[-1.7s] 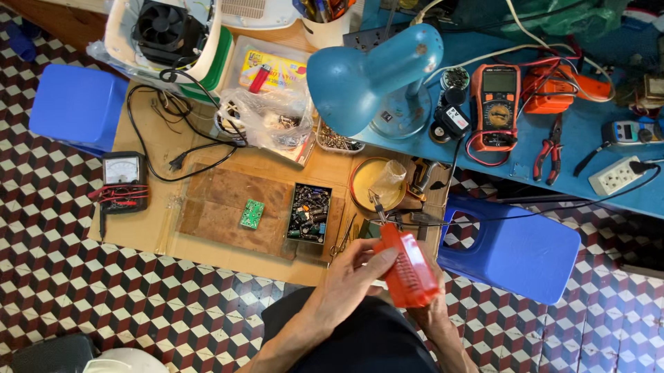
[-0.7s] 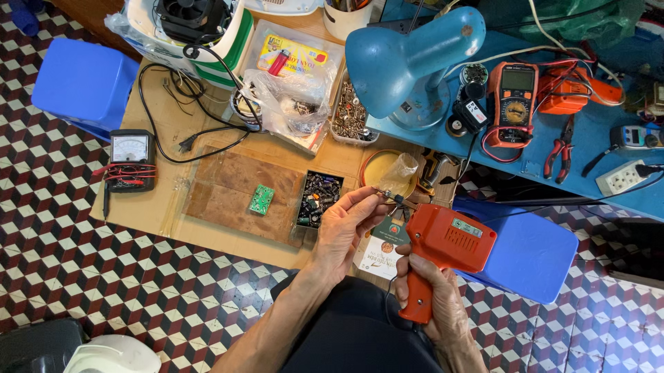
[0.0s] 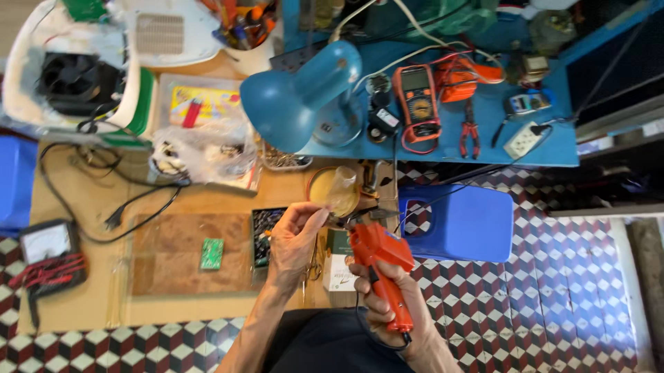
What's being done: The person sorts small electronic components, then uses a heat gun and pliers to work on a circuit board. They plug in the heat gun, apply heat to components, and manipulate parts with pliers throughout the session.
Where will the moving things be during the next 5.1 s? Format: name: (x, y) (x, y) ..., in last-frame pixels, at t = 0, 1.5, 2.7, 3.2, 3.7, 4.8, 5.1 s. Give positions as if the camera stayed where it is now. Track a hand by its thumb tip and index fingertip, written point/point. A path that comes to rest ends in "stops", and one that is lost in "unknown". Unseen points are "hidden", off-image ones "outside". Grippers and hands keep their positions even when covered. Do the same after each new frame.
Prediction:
red soldering gun: (382, 254) (303, 285) (281, 281) (287, 286) (289, 282) (286, 266) (287, 263)
red and black needle-nose pliers: (469, 130) (353, 208) (310, 209) (309, 209) (292, 214) (253, 211) (245, 207)
left hand: (324, 213)/(325, 205) (303, 216)/(320, 254) (290, 213)/(304, 250) (292, 215)/(309, 253) (281, 213)/(302, 246) (276, 223)/(286, 239) (272, 222)/(286, 234)
right hand: (385, 259)/(357, 266) (357, 224)/(361, 230) (320, 225)/(318, 209) (321, 226)/(321, 209) (322, 222)/(305, 241) (292, 231)/(270, 253) (293, 233)/(272, 257)

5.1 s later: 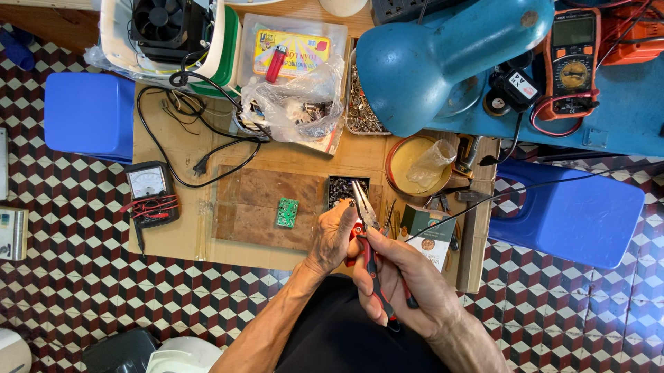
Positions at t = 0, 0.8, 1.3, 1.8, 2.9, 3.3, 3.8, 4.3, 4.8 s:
red soldering gun: (360, 252) (365, 254) (364, 255) (365, 256) (404, 257) (418, 249) (468, 249) (430, 259) (442, 283)
red and black needle-nose pliers: (376, 245) (370, 249) (372, 251) (373, 259) (645, 111) stops
left hand: (352, 208)/(360, 218) (352, 219)/(373, 225) (360, 221)/(371, 220) (353, 219)/(372, 220) (381, 186)/(407, 218) (383, 194)/(420, 208) (408, 197)/(419, 171) (405, 190)/(433, 195) (417, 201)/(448, 215)
right hand: (379, 230)/(355, 254) (366, 241)/(346, 265) (373, 240)/(352, 265) (379, 243)/(359, 272) (585, 167)/(580, 173) (442, 251)/(396, 266) (428, 255)/(445, 226) (459, 271)/(448, 253) (411, 275)/(423, 238)

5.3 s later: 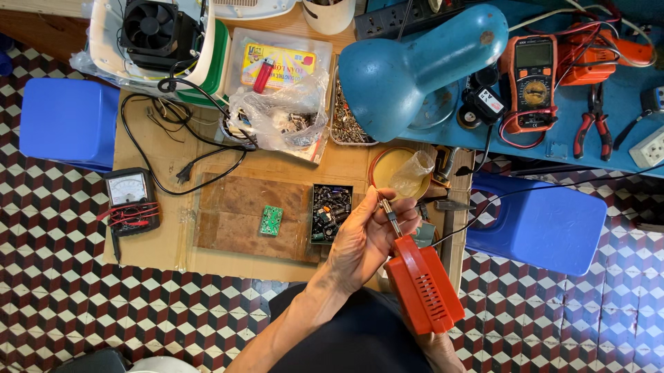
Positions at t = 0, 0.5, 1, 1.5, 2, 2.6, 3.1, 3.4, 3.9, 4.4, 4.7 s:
red soldering gun: (421, 287) (391, 265) (391, 267) (422, 256) (440, 257) (454, 248) (442, 247) (434, 239) (440, 244) stops
left hand: (367, 191)/(389, 192) (346, 183)/(361, 188) (347, 183)/(363, 191) (319, 208)/(333, 203) (320, 220)/(331, 222) (374, 223)/(380, 207) (405, 201)/(415, 206) (403, 198)/(406, 196) (403, 198)/(412, 203) (392, 195)/(400, 197) (391, 194)/(401, 198)
right hand: (392, 266)/(399, 239) (380, 247)/(386, 227) (380, 246)/(384, 228) (393, 255)/(396, 240) (403, 259)/(403, 245) (433, 258)/(407, 251) (421, 255)/(401, 246) (426, 248)/(396, 247) (416, 251)/(394, 247) (413, 253)/(391, 247) (411, 253)/(392, 246)

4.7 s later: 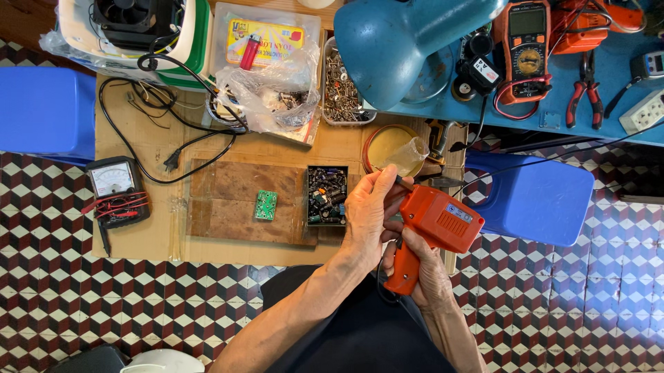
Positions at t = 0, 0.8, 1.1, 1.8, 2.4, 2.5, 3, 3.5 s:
red soldering gun: (438, 223) (441, 225) (442, 238) (425, 255) (414, 244) (413, 243) (417, 242) (410, 244)
left hand: (387, 171)/(397, 175) (407, 185)/(402, 169) (406, 197)/(406, 173) (396, 201)/(384, 166) (384, 199)/(377, 174) (384, 196)/(377, 173) (390, 188)/(385, 169) (361, 170)/(373, 162)
right hand: (408, 232)/(387, 226) (400, 236)/(394, 219) (397, 243)/(410, 211) (399, 235)/(412, 204) (393, 229)/(400, 200) (397, 228)/(396, 204) (427, 253)/(408, 207) (399, 236)/(395, 214)

